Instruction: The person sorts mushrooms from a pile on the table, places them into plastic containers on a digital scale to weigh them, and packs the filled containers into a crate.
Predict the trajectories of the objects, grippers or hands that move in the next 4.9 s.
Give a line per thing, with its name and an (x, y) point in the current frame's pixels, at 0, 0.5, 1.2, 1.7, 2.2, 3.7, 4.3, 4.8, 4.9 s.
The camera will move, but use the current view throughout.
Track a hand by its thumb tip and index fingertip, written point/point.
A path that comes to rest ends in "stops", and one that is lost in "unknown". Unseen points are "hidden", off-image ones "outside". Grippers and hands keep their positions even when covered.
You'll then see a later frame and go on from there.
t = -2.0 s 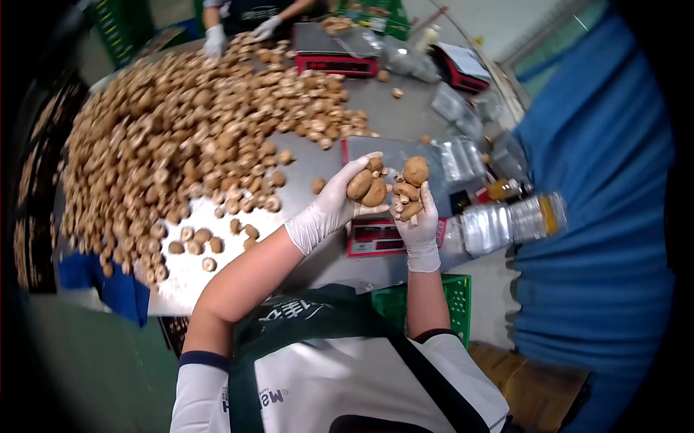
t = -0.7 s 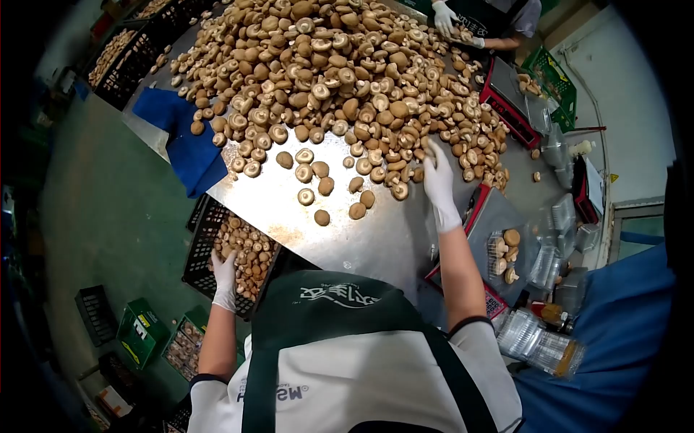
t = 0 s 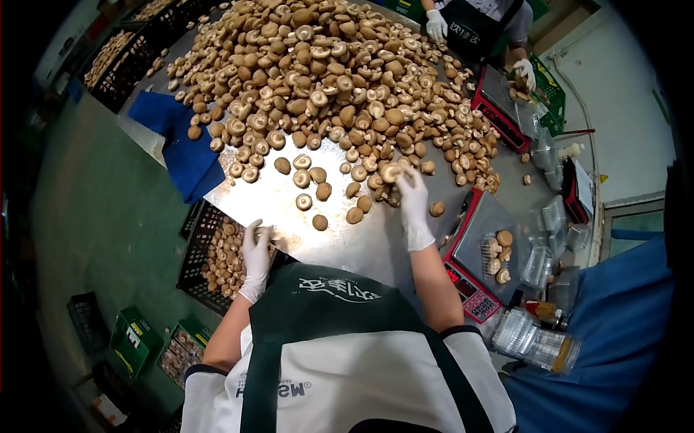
brown mushroom with pale underside: (391, 171) (267, 250) hidden hidden hidden hidden hidden hidden hidden
handful of brown mushrooms: hidden hidden hidden hidden (324, 209) (321, 229) stops
left hand: (266, 231)/(262, 222) (262, 244)/(273, 247) (186, 219)/(192, 218) (316, 178)/(302, 154) (332, 216)/(324, 187) (319, 209)/(331, 209) (326, 214)/(336, 206) (316, 213)/(329, 212) (317, 214)/(332, 216)
right hand: (397, 175)/(399, 166) (327, 240)/(322, 236) (349, 233)/(347, 221) (414, 131)/(418, 119) (376, 187)/(379, 170) (379, 175)/(388, 163) (393, 173)/(398, 170) (374, 167)/(379, 157) (392, 156)/(384, 153)

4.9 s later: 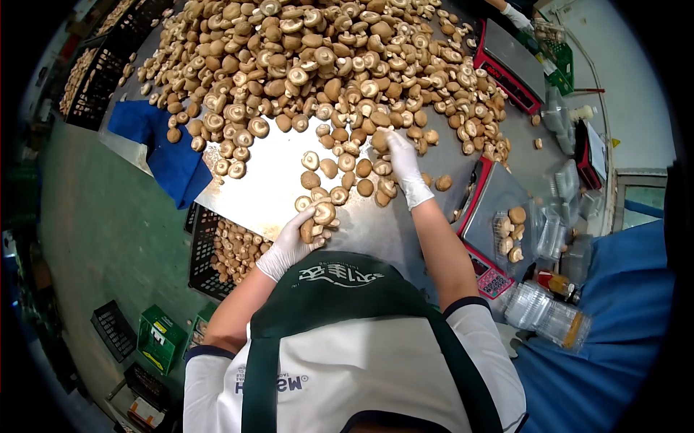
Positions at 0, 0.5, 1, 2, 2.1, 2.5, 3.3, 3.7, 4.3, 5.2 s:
handful of brown mushrooms: (319, 222) (321, 226) (320, 232) (302, 229) (299, 231) (305, 234) (220, 264) (211, 274) (219, 275) (242, 241)
large brown mushroom: hidden hidden hidden (389, 186) (391, 185) (395, 185) (311, 222) hidden hidden hidden
left hand: (311, 207)/(327, 206) (316, 210)/(331, 205) (313, 215)/(327, 206) (281, 214)/(307, 209) (277, 217)/(302, 210) (291, 224)/(312, 216) (195, 260)/(211, 248) (188, 274)/(201, 259) (190, 278)/(199, 267) (218, 233)/(240, 227)
right hand: (388, 133)/(379, 129) (409, 157)/(409, 147) (387, 118)/(389, 109) (389, 187)/(392, 171) (391, 195)/(390, 181) (405, 191)/(399, 179) (316, 216)/(312, 210) (314, 247)/(307, 241) (331, 202)/(330, 189) (226, 263)/(210, 230)

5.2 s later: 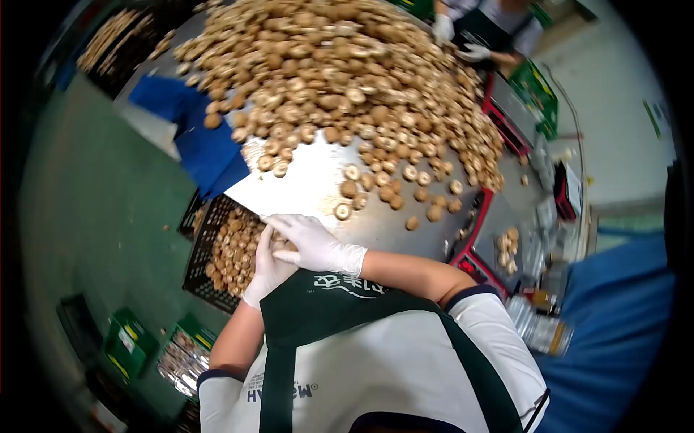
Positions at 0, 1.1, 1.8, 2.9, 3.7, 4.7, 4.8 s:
handful of brown mushrooms: (280, 238) (513, 252) stops
small bunch of brown mushrooms: hidden hidden (366, 204) hidden hidden (336, 223) (336, 223)
left hand: (268, 223)/(292, 220) (395, 212)/(394, 201) (376, 207)/(361, 185) (343, 226)/(331, 200) (331, 207)/(341, 210) (337, 206)/(346, 203) (338, 208)/(345, 204)
right hand: (278, 253)/(266, 217) (531, 253)/(542, 245) (420, 171)/(426, 159) (417, 162)/(423, 144) (409, 169)/(409, 155) (410, 150)/(416, 134) (417, 149)/(424, 134)

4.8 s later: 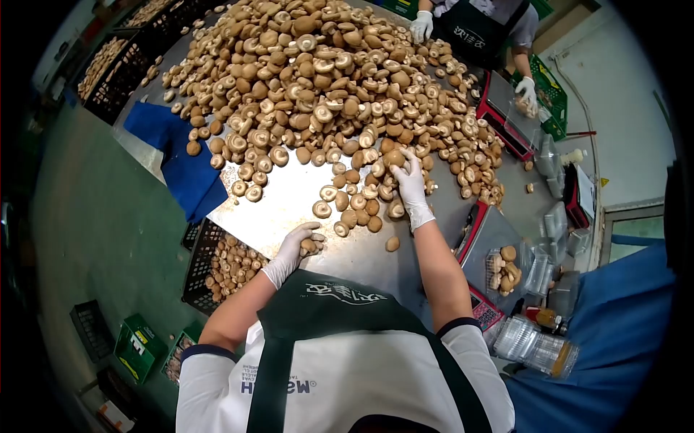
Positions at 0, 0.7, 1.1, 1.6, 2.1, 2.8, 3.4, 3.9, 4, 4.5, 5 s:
round brown mushroom: (395, 158) (366, 214) (239, 251) hidden hidden hidden hidden hidden hidden hidden hidden
small bunch of brown mushrooms: (309, 246) (325, 253) (249, 268) (204, 254) hidden hidden hidden hidden hidden hidden hidden
pale brown mushroom: hidden hidden hidden hidden (413, 181) (359, 226) (181, 255) hidden hidden hidden hidden
handful of brown mushrooms: hidden hidden hidden hidden hidden hidden hidden hidden hidden (327, 231) (303, 248)
left hand: (310, 231)/(320, 226) (331, 234)/(342, 223) (236, 251)/(249, 247) (191, 245)/(197, 242) (334, 218)/(324, 196) (328, 234)/(323, 218) (173, 246)/(178, 246) (251, 231)/(245, 220) (295, 230)/(284, 212) (340, 236)/(330, 212) (303, 227)/(306, 220)
right hand: (392, 165)/(400, 148) (367, 226)/(368, 192) (321, 253)/(311, 233) (369, 250)/(369, 238) (413, 186)/(420, 169) (360, 239)/(367, 215) (348, 258)/(345, 246) (443, 192)/(441, 191) (452, 163)/(451, 162) (375, 192)/(383, 179) (348, 144)/(356, 132)

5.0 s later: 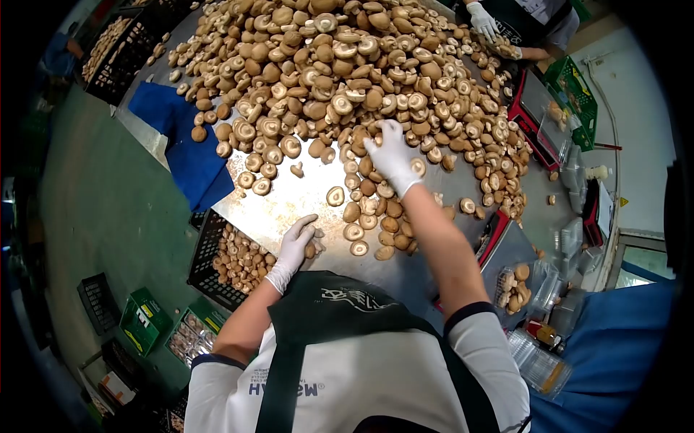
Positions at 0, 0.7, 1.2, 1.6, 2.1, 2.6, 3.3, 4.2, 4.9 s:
handful of brown mushrooms: (311, 248) (310, 247) (311, 245) (321, 230) (248, 278) (241, 292) (311, 238) (345, 247) (339, 252)
large brown mushroom: hidden hidden hidden hidden (341, 151) (146, 235) hidden hidden hidden
left hand: (312, 227)/(316, 217) (311, 225)/(319, 217) (311, 222)/(322, 216) (321, 215)/(332, 214) (233, 265)/(249, 265) (225, 285)/(239, 278) (307, 221)/(317, 220) (334, 225)/(361, 233) (330, 228)/(356, 238)
right hand: (368, 139)/(377, 126) (415, 198)/(417, 179) (394, 180)/(401, 157) (358, 181)/(362, 160) (338, 157)/(337, 143) (161, 242)/(152, 216) (420, 235)/(424, 219) (365, 266)/(366, 240) (463, 217)/(466, 210)

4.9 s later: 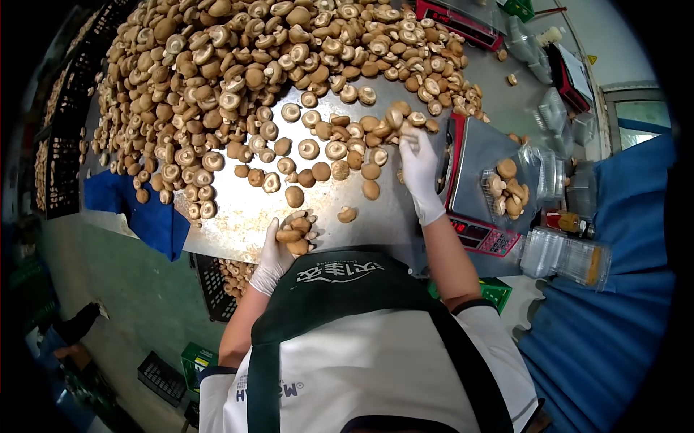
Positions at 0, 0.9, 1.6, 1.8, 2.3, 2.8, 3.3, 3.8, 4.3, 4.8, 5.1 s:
handful of brown mushrooms: (295, 235) (294, 233) (292, 231) (292, 229) (291, 231) (290, 230) (288, 233) (523, 196) (527, 204) (534, 196) (534, 196)
handful of brown mushrooms: hidden hidden (374, 166) (386, 119) (385, 135) (351, 92) (384, 140) (524, 217) (530, 204) (526, 210) (526, 210)
left hand: (274, 217)/(306, 213) (272, 215)/(305, 211) (269, 213)/(304, 210) (268, 211)/(304, 209) (270, 210)/(306, 209) (269, 211)/(304, 209) (268, 210)/(304, 207) (515, 183)/(519, 171) (508, 218)/(532, 181) (494, 200)/(510, 187) (514, 212)/(521, 202)
right hand: (402, 139)/(403, 131) (418, 175)/(403, 159) (372, 168)/(375, 152) (382, 130)/(382, 120) (395, 115)/(380, 104) (353, 101)/(355, 87) (393, 128)/(367, 126) (531, 218)/(529, 194) (525, 210)/(539, 201) (545, 226)/(549, 213) (541, 227)/(538, 211)

